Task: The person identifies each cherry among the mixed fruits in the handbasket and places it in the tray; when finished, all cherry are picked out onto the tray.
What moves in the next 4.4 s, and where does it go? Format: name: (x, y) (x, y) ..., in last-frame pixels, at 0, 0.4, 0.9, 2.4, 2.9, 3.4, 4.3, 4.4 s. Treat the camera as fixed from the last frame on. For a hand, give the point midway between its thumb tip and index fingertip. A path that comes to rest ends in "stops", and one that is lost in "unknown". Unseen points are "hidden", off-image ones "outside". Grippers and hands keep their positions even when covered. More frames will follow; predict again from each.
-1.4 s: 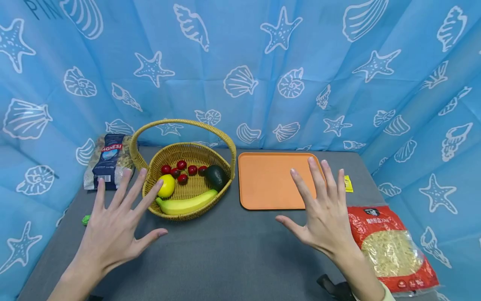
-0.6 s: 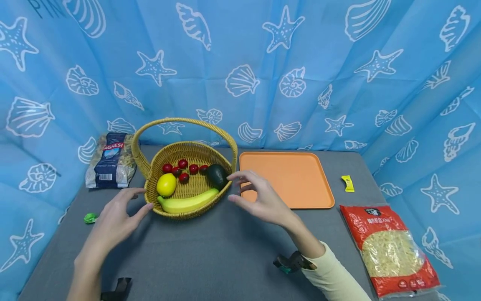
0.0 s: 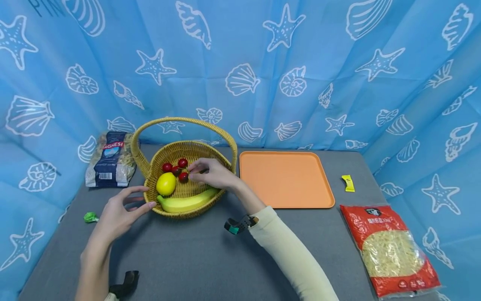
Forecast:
red cherry: (183, 177) (181, 178) (180, 177) (255, 166) (248, 160) stops
right hand: (194, 174) (186, 175) (183, 177) (257, 168) (250, 160) (251, 159) (234, 176) (227, 178)

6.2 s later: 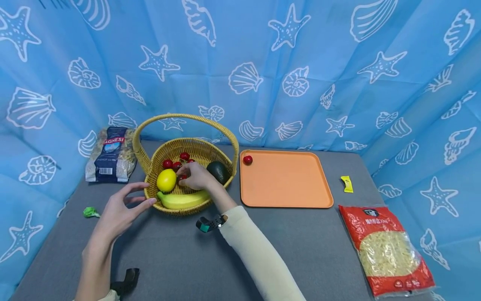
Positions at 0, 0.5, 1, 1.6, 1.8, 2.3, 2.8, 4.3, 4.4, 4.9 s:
red cherry: (183, 177) (184, 172) (199, 180) (261, 171) (264, 168) (259, 159) stops
right hand: (182, 179) (183, 175) (200, 183) (262, 173) (267, 169) (265, 159) (266, 158) (189, 165) (188, 165) (186, 171)

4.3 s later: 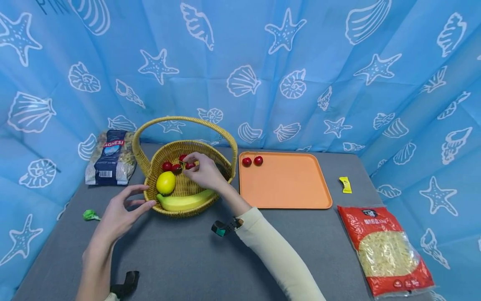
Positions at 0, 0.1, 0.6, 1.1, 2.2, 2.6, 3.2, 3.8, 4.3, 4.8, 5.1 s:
red cherry: (189, 166) (189, 166) (186, 170) (185, 170) (271, 158) stops
right hand: (188, 167) (187, 167) (185, 173) (186, 173) (273, 158) (274, 160) (275, 158) (265, 161) (222, 175) (185, 167) (181, 167)

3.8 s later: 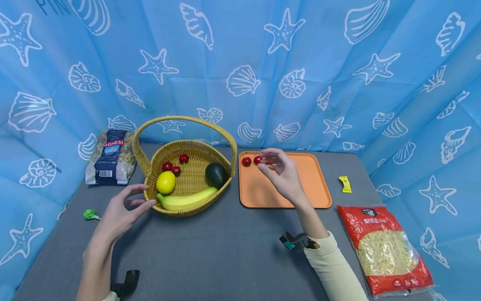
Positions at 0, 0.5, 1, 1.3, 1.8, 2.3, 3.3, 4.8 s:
red cherry: (176, 171) (176, 171) (176, 171) (176, 171) (176, 170) (179, 164) (248, 178) (249, 183)
right hand: (264, 160) (221, 175) (184, 166) (181, 166) (181, 169) (181, 166) (251, 180) (241, 181)

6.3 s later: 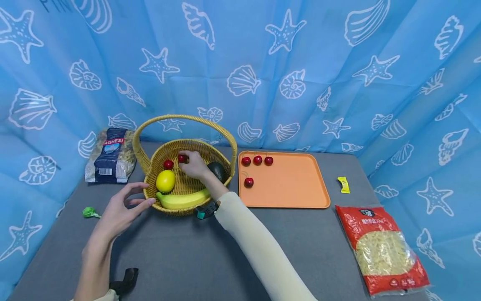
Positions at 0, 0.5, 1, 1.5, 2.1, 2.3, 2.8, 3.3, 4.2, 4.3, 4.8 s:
red cherry: (183, 158) (179, 166) (178, 167) (197, 176) (256, 179) (261, 179) stops
right hand: (182, 159) (181, 165) (181, 167) (200, 178) (258, 181) (263, 180) (265, 181) (267, 177) (201, 178) (192, 174) (175, 161)

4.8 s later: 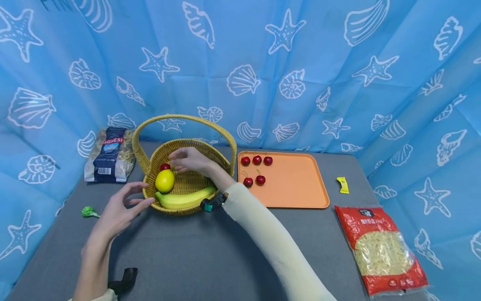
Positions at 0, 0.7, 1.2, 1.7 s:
red cherry: (165, 167) (166, 164) (176, 158) (231, 184)
right hand: (175, 161) (168, 161) (178, 160) (232, 189)

